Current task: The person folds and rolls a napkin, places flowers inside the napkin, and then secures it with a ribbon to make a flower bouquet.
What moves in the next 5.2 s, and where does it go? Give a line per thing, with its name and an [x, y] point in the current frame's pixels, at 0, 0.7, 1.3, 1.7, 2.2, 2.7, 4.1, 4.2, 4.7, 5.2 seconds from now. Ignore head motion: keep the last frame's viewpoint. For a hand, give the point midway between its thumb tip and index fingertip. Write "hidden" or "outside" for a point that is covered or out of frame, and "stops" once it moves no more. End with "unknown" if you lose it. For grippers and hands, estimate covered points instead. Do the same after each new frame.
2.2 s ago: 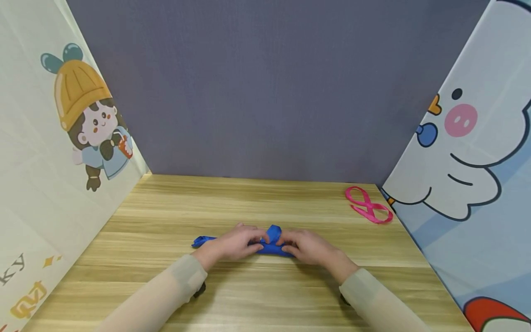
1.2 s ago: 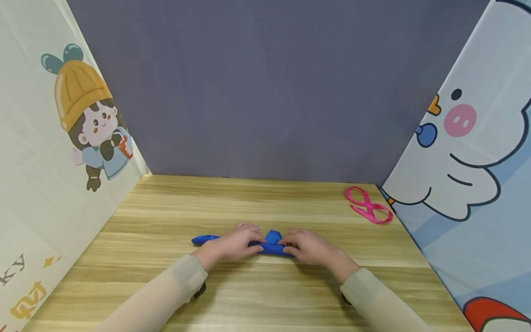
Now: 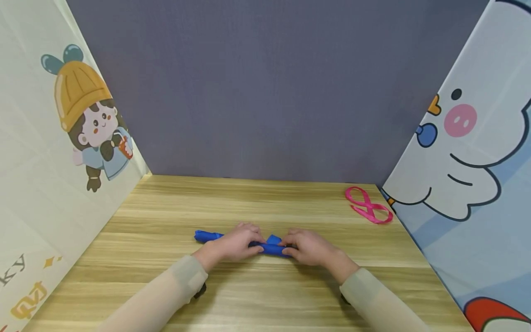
left hand: [267, 251] [268, 253] [267, 252] [269, 248] [269, 253] [273, 244] [280, 251] stops
right hand: [283, 251] [281, 255] [283, 255] [282, 251] [282, 255] [282, 254] [282, 257] [282, 257] [299, 246] [356, 210]

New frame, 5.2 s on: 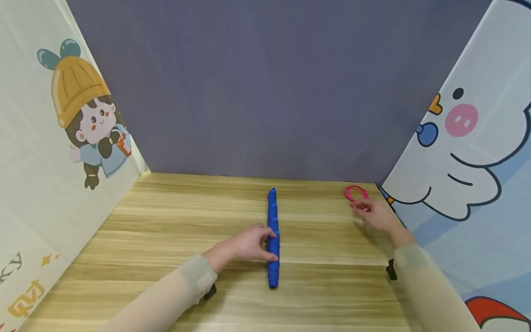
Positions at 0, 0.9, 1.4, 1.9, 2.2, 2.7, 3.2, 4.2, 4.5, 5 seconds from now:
pink satin ribbon: [363, 197] [356, 199] [344, 200] [322, 208] [315, 215] [301, 219] [290, 207] [277, 206] stops
left hand: [280, 252] [279, 251] [279, 250] [280, 238] [286, 227] [294, 220] [277, 210] [259, 204] [258, 210] [254, 210]
right hand: [356, 209] [354, 204] [348, 202] [331, 207] [318, 209] [303, 210] [299, 206] [300, 208] [303, 215] [305, 213]

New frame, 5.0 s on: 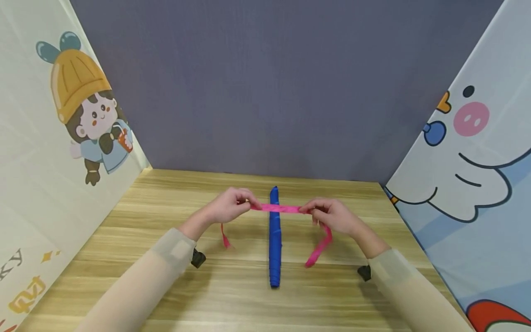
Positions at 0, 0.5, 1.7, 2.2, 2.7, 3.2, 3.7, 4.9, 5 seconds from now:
pink satin ribbon: [282, 208] [283, 200] [282, 194] [283, 201] [283, 205] [282, 210] [285, 213] [286, 227] [285, 230]
left hand: [257, 208] [258, 200] [272, 198] [273, 208] [273, 212] [274, 216] [275, 220] [272, 235] [272, 236]
right hand: [308, 212] [309, 202] [284, 196] [280, 205] [280, 211] [280, 215] [281, 219] [281, 235] [281, 237]

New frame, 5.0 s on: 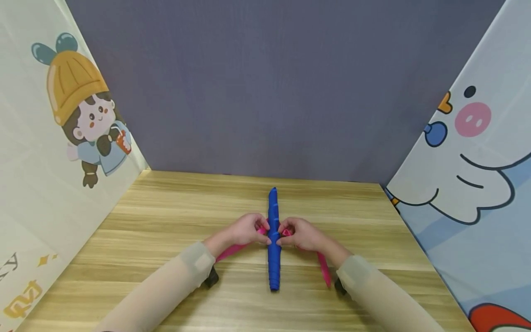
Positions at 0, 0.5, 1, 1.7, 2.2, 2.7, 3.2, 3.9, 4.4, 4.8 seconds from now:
pink satin ribbon: [285, 232] [283, 241] [283, 245] [283, 239] stops
left hand: [271, 239] [272, 248] [272, 253] [265, 245] [252, 233] [245, 231] [239, 228] [220, 229] [215, 227] [227, 212]
right hand: [280, 239] [278, 248] [280, 253] [287, 248] [305, 234] [314, 233] [330, 237] [348, 238] [356, 244] [346, 226]

